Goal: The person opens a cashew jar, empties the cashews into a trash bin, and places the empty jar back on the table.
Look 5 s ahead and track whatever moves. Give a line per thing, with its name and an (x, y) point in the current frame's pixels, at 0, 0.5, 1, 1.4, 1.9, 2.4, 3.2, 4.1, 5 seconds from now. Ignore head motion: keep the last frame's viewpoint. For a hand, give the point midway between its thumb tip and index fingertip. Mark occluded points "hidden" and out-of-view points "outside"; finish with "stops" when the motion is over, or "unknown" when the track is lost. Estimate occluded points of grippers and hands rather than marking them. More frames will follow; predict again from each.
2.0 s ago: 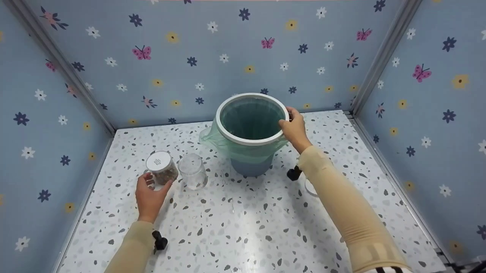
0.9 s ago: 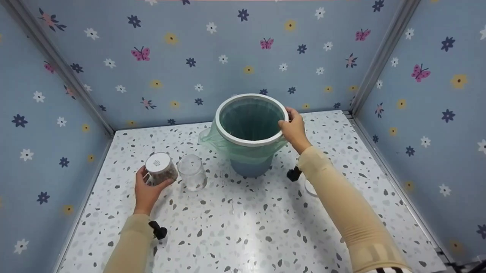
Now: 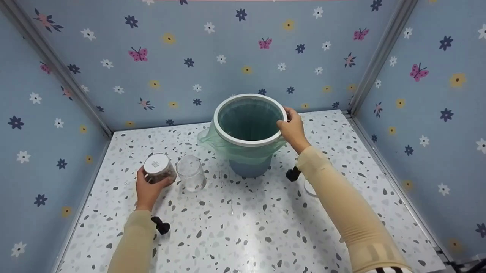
clear plastic jar of cashews: (160, 174) (160, 172) (160, 173) (159, 173) (155, 172) (151, 168) (147, 154) (150, 142) (162, 140)
white jar lid with printed mark: (156, 164) (156, 163) (156, 164) (155, 164) (150, 162) (147, 157) (144, 142) (146, 130) (159, 126)
left hand: (153, 167) (154, 166) (154, 166) (152, 167) (148, 165) (145, 161) (142, 147) (145, 136) (157, 134)
right hand: (275, 112) (274, 112) (275, 112) (275, 112) (275, 112) (276, 108) (279, 103) (276, 99) (268, 108)

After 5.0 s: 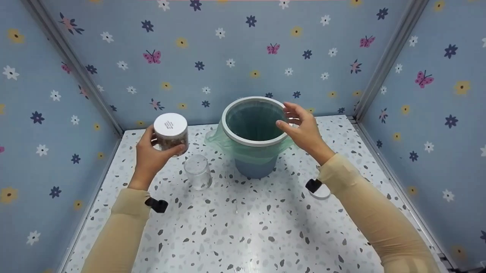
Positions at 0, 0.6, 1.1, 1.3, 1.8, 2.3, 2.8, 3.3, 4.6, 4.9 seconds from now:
clear plastic jar of cashews: (172, 138) (181, 141) (196, 144) (203, 145) (216, 150) (228, 157) (238, 164) (241, 166) (248, 168) (248, 167)
white jar lid with printed mark: (170, 124) (181, 126) (200, 129) (208, 131) (224, 138) (238, 148) (250, 156) (254, 158) (259, 158) (259, 157)
left hand: (168, 131) (178, 134) (194, 138) (201, 139) (216, 145) (227, 153) (238, 161) (242, 163) (250, 165) (250, 163)
right hand: (275, 110) (271, 116) (265, 120) (262, 122) (256, 130) (251, 146) (249, 155) (247, 157) (250, 156) (250, 155)

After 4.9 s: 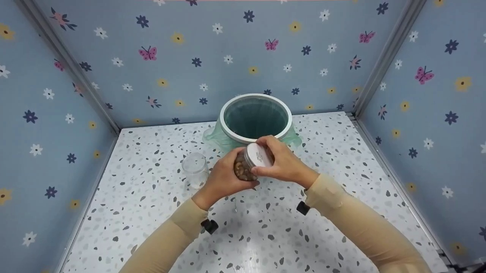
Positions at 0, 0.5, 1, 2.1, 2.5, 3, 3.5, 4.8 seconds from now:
right hand: (248, 153) (248, 147) (248, 149) (244, 157) (247, 150) (248, 155) (251, 164) (249, 159)

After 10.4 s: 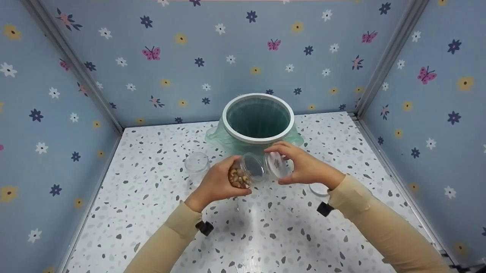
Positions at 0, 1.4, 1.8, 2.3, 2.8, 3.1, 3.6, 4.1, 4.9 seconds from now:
white jar lid with printed mark: (279, 165) (282, 175) (284, 178) (286, 181) (286, 182) (287, 184) (288, 187) (288, 191) (287, 195)
right hand: (266, 164) (270, 174) (273, 177) (275, 179) (276, 182) (277, 182) (278, 185) (279, 189) (279, 194)

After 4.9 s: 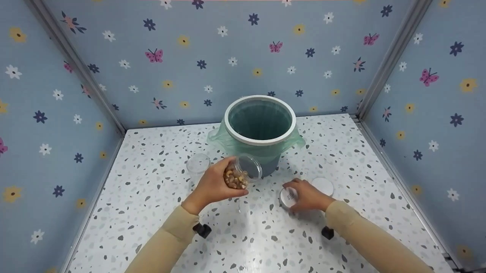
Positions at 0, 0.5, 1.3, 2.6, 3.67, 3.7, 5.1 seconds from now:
clear plastic jar of cashews: (241, 172) (242, 172) (243, 172) (243, 168) (240, 167) (241, 167) (240, 162)
left hand: (238, 171) (239, 172) (241, 171) (240, 167) (238, 166) (238, 166) (237, 160)
right hand: (281, 196) (281, 198) (281, 199) (283, 191) (299, 155) (300, 154) (291, 114)

